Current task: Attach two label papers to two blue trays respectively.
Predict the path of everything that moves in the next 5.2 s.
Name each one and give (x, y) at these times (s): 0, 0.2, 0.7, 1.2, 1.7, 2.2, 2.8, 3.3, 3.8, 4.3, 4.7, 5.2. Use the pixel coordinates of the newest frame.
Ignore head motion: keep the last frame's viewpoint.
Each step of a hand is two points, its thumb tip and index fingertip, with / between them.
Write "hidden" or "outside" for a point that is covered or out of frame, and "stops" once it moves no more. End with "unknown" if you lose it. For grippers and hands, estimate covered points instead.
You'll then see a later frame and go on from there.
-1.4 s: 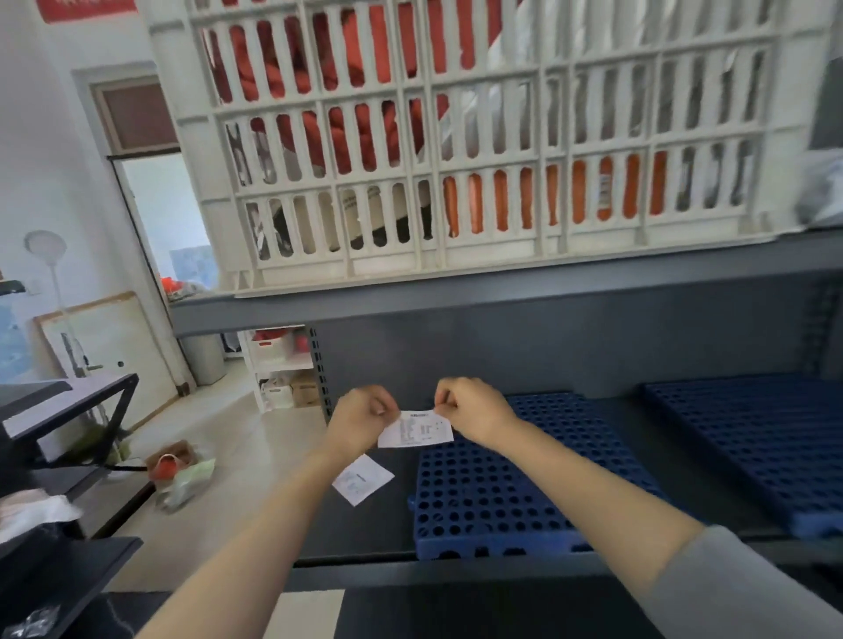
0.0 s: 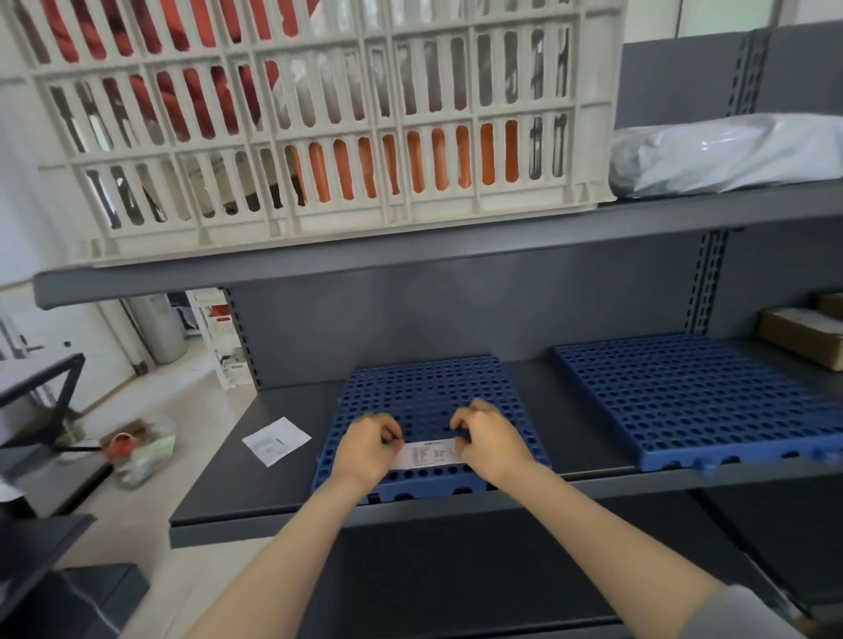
white label paper: (277, 441) (277, 441) (277, 441) (277, 441) (280, 440) (267, 397) (324, 371) (551, 373) (761, 378) (745, 403) (759, 417) (773, 419)
left hand: (396, 440)/(402, 440) (380, 425)/(381, 421) (218, 429)/(226, 423) (239, 423)/(247, 416) (275, 438)/(256, 423) (246, 391)/(244, 389) (302, 378)/(304, 374) (516, 378)/(509, 372) (725, 387)/(716, 379) (708, 399)/(697, 386) (721, 417)/(702, 399) (731, 407)/(700, 390)
right hand: (462, 431)/(453, 421) (445, 412)/(439, 398) (335, 394)/(336, 389) (295, 430)/(310, 426) (288, 442)/(319, 419) (277, 401)/(299, 391) (355, 358)/(358, 342) (580, 361)/(575, 338) (776, 360)/(768, 342) (753, 390)/(743, 378) (765, 404)/(747, 391) (768, 395)/(751, 377)

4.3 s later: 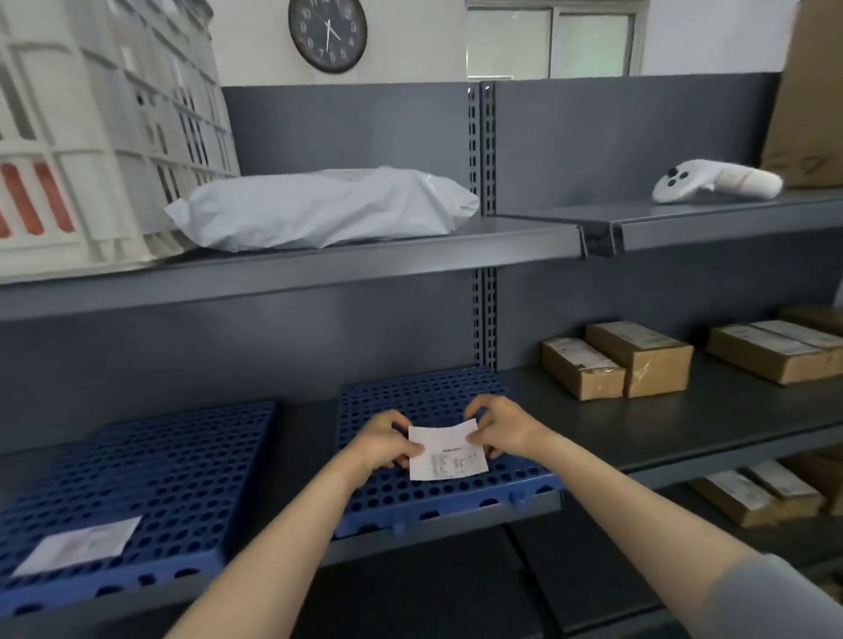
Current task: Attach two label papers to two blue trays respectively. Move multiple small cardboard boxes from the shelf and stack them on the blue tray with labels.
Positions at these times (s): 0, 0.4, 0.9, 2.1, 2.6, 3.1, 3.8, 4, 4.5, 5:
white label paper: (447, 451) (458, 464) (458, 467) (451, 465) stops
small labeled cardboard box: (767, 353) (767, 353) (767, 353) (767, 353) (767, 353) (767, 353) (767, 353) (767, 353) (764, 354) (749, 355)
small labeled cardboard box: (814, 344) (814, 344) (814, 344) (814, 344) (814, 344) (814, 344) (814, 344) (814, 344) (810, 348) (791, 350)
left hand: (422, 446)/(416, 433) (433, 465)/(424, 445) (438, 455)/(421, 436) (593, 370)/(575, 343) (751, 354)/(727, 328) outside (836, 304)/(807, 289) (825, 311)/(791, 298) (787, 336)/(750, 330) (775, 334)/(743, 343)
right hand: (468, 434)/(465, 420) (480, 447)/(473, 432) (479, 439)/(475, 418) (727, 373)/(723, 329) outside outside outside outside/(842, 288) (807, 328)/(793, 319) (790, 329)/(775, 333)

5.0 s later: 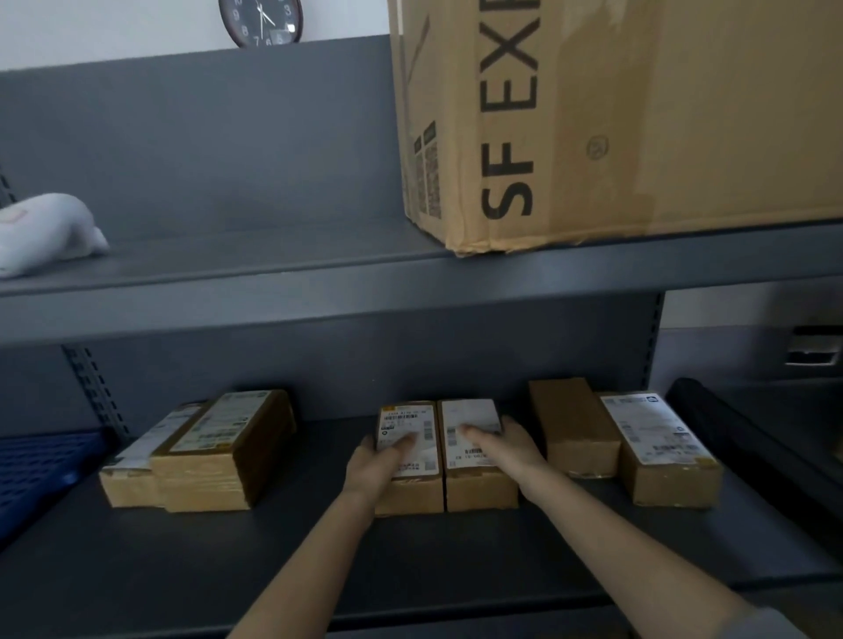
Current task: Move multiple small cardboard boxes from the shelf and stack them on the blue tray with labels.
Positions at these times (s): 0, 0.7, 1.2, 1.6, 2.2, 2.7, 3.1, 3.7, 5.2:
small labeled cardboard box: (408, 456) (401, 409) (403, 406) (369, 440) outside hidden hidden outside outside
small labeled cardboard box: (476, 453) (477, 401) (506, 392) (505, 414) (106, 627) outside outside outside outside
left hand: (416, 435)/(398, 439) (413, 391)/(374, 381) (416, 384)/(358, 374) (386, 411)/(328, 404) outside unknown
right hand: (459, 427)/(473, 423) (462, 379)/(478, 359) (486, 364)/(501, 337) (485, 381)/(503, 345) (26, 607)/(191, 468) outside outside outside outside

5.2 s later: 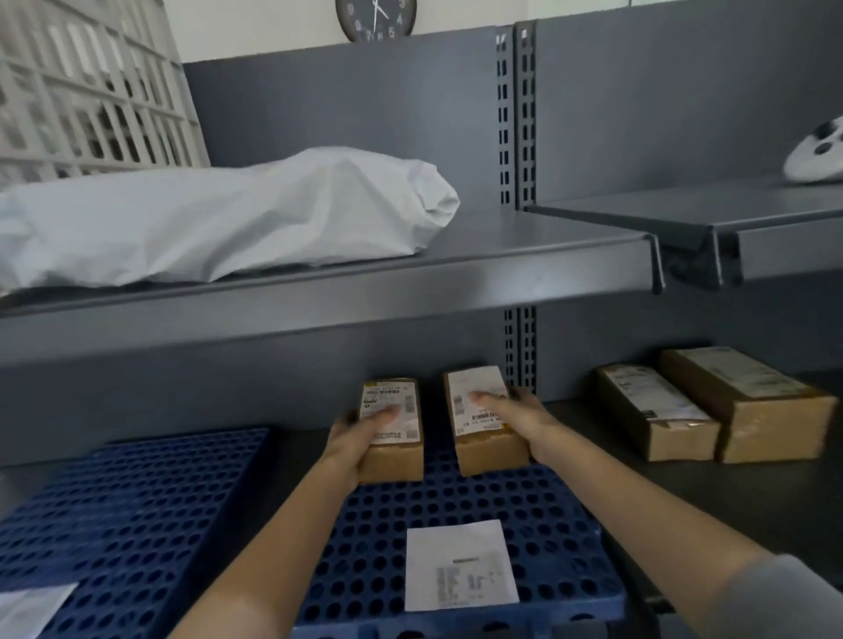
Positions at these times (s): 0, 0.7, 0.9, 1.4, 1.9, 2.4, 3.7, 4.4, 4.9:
left hand: (405, 410)/(384, 408) (378, 389)/(354, 395) (367, 367)/(345, 374) (394, 364)/(349, 356) (689, 403)/(614, 380) outside outside outside outside
right hand: (469, 397)/(484, 393) (491, 372)/(519, 367) (512, 354)/(542, 346) (611, 353)/(668, 341) outside unknown

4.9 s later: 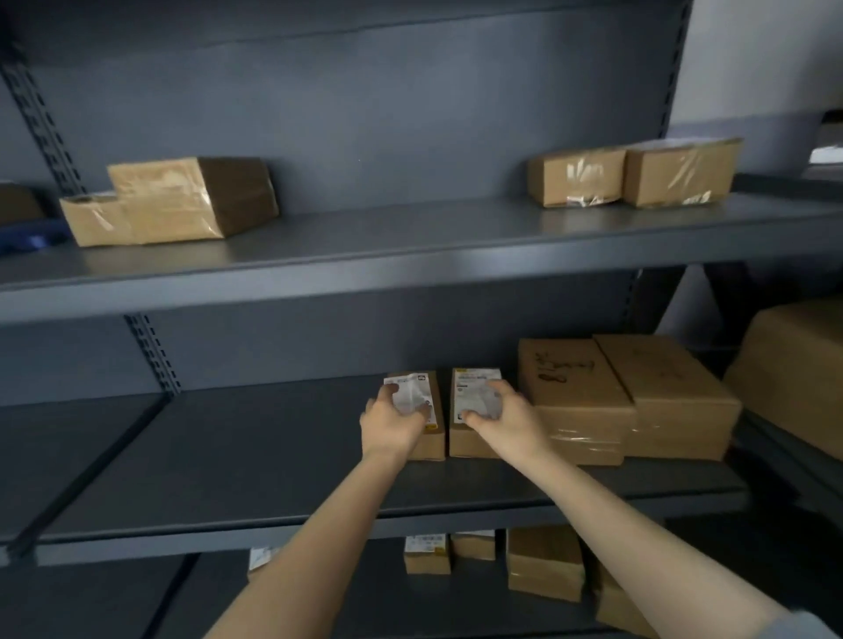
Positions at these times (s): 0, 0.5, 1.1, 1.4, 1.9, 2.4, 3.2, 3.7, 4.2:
small labeled cardboard box: (416, 412) (416, 404) (413, 363) (409, 336) (400, 392) (74, 278) outside outside outside
small labeled cardboard box: (476, 410) (478, 401) (479, 357) (488, 331) (529, 371) (370, 228) outside outside outside
left hand: (427, 401)/(399, 385) (441, 408)/(401, 385) (441, 363)/(388, 334) (442, 312)/(377, 301) (450, 378)/(352, 335) outside outside outside outside
right hand: (463, 413)/(482, 382) (442, 414)/(475, 381) (449, 372)/(480, 334) (458, 331)/(492, 292) (494, 379)/(548, 307) (47, 120)/(372, 38) outside outside outside

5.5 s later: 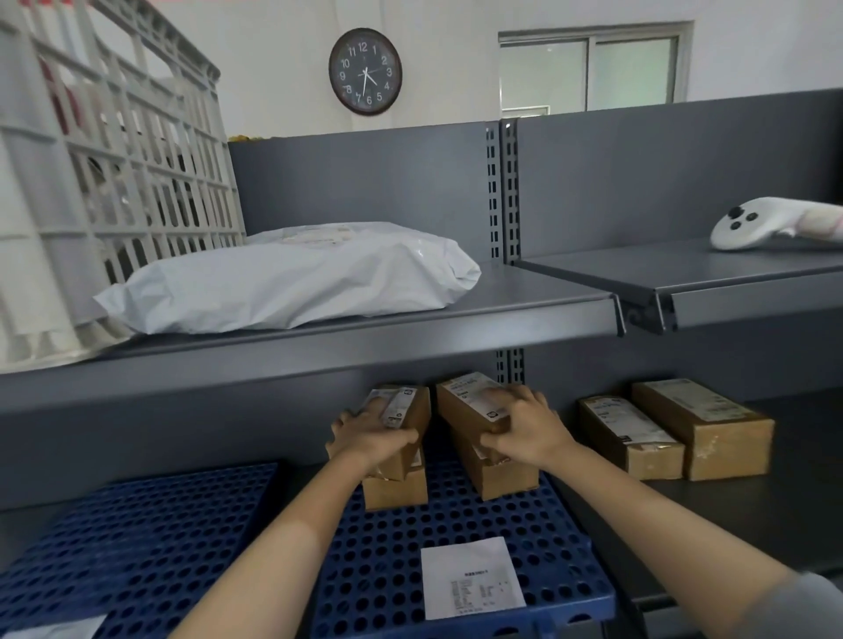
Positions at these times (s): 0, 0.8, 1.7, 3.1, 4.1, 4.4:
left hand: (417, 433)/(387, 388) (431, 408)/(389, 368) outside/(803, 370) outside outside outside
right hand: (479, 436)/(483, 385) (505, 427)/(522, 369) outside outside outside outside

